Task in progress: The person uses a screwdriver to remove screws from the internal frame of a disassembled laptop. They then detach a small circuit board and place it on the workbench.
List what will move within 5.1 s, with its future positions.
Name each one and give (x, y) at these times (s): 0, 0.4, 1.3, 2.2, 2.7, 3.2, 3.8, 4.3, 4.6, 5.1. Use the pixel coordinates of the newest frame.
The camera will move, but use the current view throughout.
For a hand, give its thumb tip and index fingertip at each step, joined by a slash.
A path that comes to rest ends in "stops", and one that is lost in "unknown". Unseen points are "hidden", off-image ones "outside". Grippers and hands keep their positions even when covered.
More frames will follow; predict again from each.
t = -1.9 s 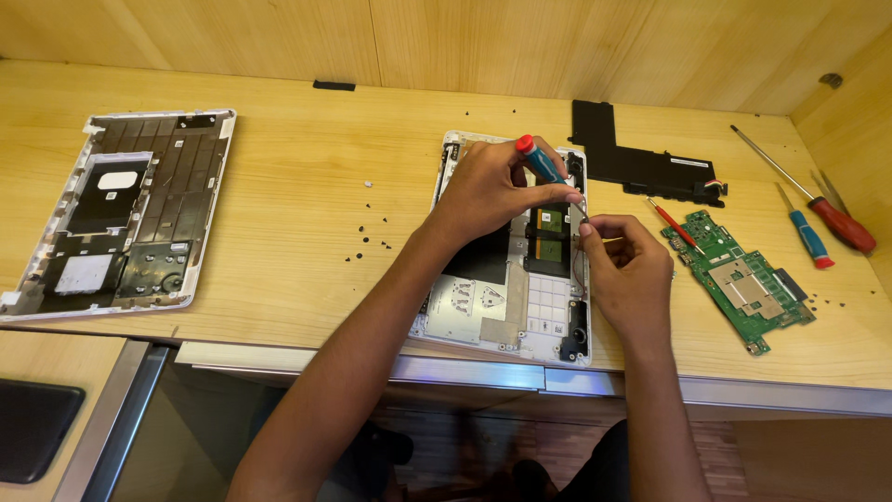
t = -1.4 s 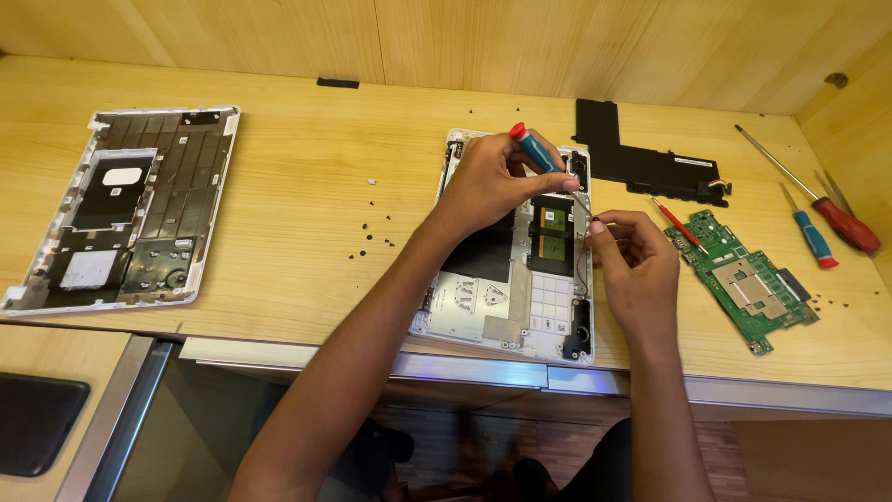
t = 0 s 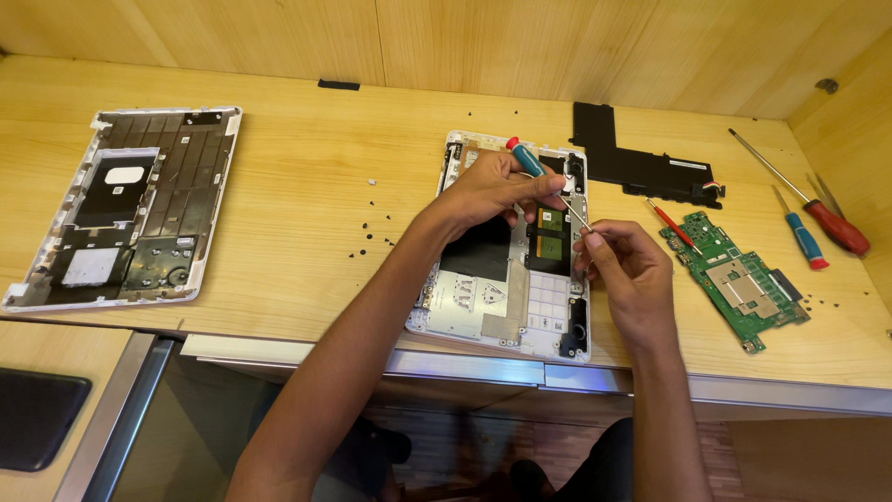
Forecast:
small blue screwdriver with red cap: (535, 167) (537, 164) (548, 169) (542, 163) (538, 155) (551, 183) (555, 187) (561, 190) (560, 190) (555, 199)
left hand: (566, 183)/(560, 186) (567, 193)/(561, 180) (579, 200)/(572, 180) (578, 195)/(569, 175) (571, 174)/(547, 176) (572, 203)/(538, 197) (576, 202)/(541, 196) (577, 199)/(543, 201) (574, 194)/(547, 200) (574, 205)/(545, 212)
right hand: (591, 237)/(587, 231) (592, 234)/(585, 231) (599, 231)/(582, 226) (598, 232)/(583, 218) (622, 226)/(600, 221) (614, 226)/(595, 223) (605, 225)/(585, 224) (615, 225)/(587, 227) stops

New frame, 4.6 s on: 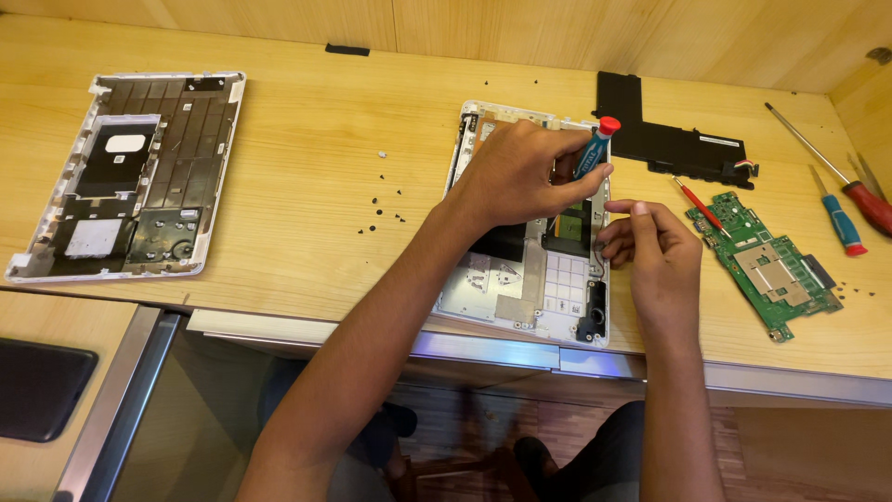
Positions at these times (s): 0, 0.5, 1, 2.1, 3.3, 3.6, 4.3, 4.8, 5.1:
small blue screwdriver with red cap: (588, 163) (582, 173) (581, 174) (580, 177) (575, 185) (577, 193) (572, 196) (586, 205) (578, 198)
left hand: (603, 168)/(573, 175) (602, 179)/(569, 187) (598, 181)/(566, 187) (596, 186)/(559, 189) (596, 189)/(560, 197) (593, 202)/(541, 193) (578, 226)/(572, 220) (577, 232)/(575, 224) (578, 221)/(582, 224)
right hand: (640, 204)/(610, 206) (640, 203)/(608, 207) (640, 205)/(607, 208) (640, 205)/(608, 207) (579, 161)/(567, 136) (559, 169)/(599, 178) (585, 197)/(566, 165) (569, 200)/(577, 205) (575, 198)/(566, 185)

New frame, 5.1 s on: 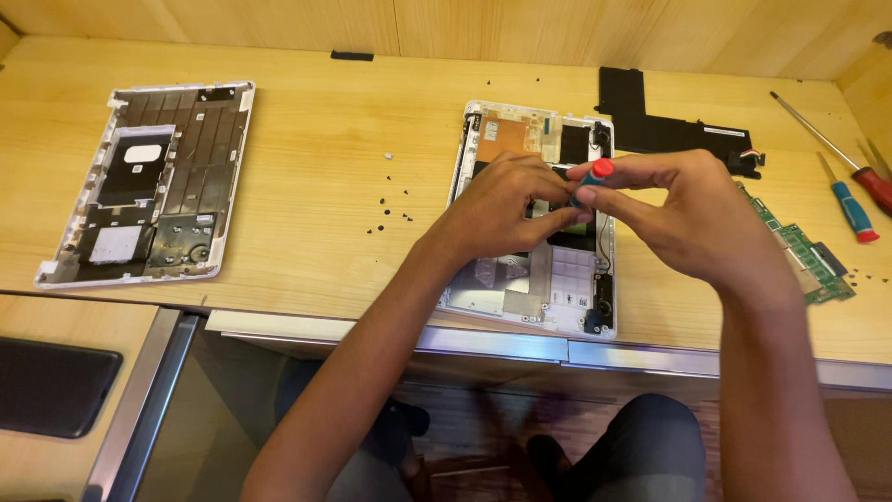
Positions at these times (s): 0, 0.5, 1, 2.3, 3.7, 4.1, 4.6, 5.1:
small blue screwdriver with red cap: (583, 192) (580, 190) (567, 190) (571, 200) (678, 217) (612, 198) (600, 204) (603, 196)
left hand: (583, 215)/(588, 218) (585, 222)/(584, 213) (583, 219)/(570, 223) (582, 220)/(584, 212) (564, 221)/(562, 202) (545, 197)/(551, 192) stops
right hand: (579, 192)/(571, 180) (571, 188)/(585, 169) (545, 175)/(567, 168) (566, 200)/(550, 170) (703, 195)/(709, 200) (616, 184)/(623, 187) (595, 190)/(606, 191) (599, 179)/(610, 179)

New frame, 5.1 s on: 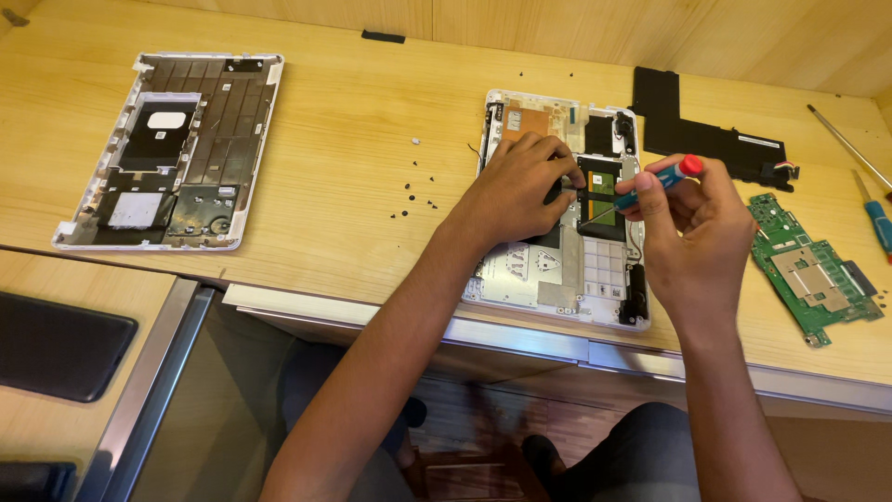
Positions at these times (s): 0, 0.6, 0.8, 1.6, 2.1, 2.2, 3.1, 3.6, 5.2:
small blue screwdriver with red cap: (641, 192) (640, 195) (639, 194) (624, 174) (595, 171) (595, 174) (593, 191) (690, 208) (718, 231)
left hand: (572, 195)/(578, 186) (572, 196)/(578, 187) (571, 195)/(578, 186) (576, 194)/(576, 191) (594, 223)/(581, 210) (592, 220)/(588, 216) (591, 232)/(585, 224) (604, 246)/(591, 231) (523, 491)/(518, 478)
right hand: (639, 174)/(650, 175) (646, 176)/(653, 182) (642, 178)/(648, 178) (593, 165)/(634, 181) (581, 205)/(600, 166) (616, 198)/(606, 156) (605, 193)/(601, 171) (679, 204)/(703, 199) (713, 229)/(730, 227)

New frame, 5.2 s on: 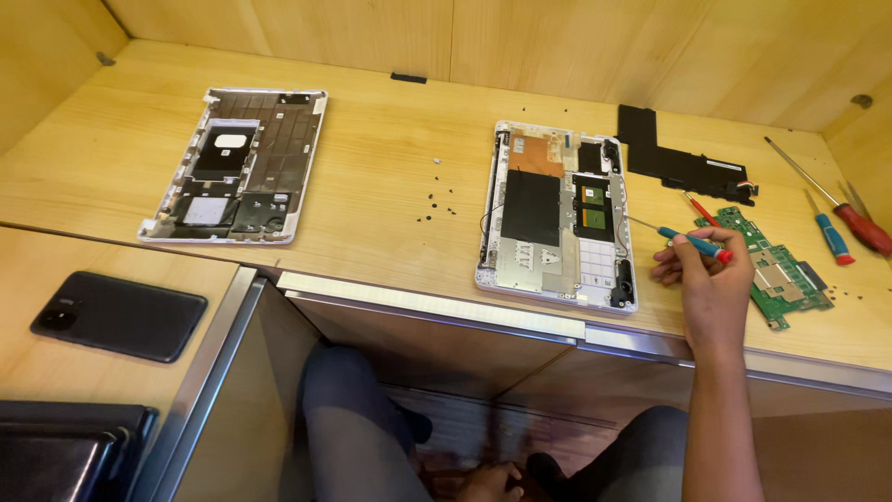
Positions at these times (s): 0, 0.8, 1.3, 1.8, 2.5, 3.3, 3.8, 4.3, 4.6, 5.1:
small blue screwdriver with red cap: (682, 238) (665, 239) (681, 242) (672, 240) (684, 239) (696, 246) stops
right hand: (678, 236)/(691, 235) (661, 241)/(667, 234) (676, 245)/(669, 240) (666, 243)/(660, 238) (680, 234)/(667, 226) (694, 238)/(672, 240) stops

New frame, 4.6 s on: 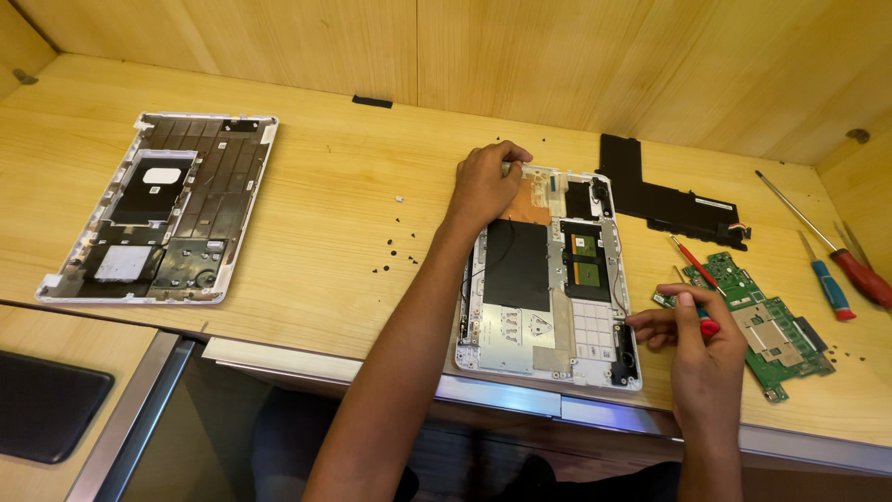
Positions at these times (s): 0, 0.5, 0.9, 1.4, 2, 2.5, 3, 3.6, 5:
small blue screwdriver with red cap: (693, 301) (694, 302) (694, 306) (696, 311) (690, 319) (682, 327) (671, 331) (668, 329) (653, 312)
right hand: (683, 292)/(658, 294) (680, 293)/(658, 294) (679, 294)/(660, 297) (687, 295)/(668, 291) (749, 323)/(687, 312) (738, 311)/(683, 326) (719, 304)/(673, 329) (718, 307)/(670, 325) (695, 303)/(655, 311)

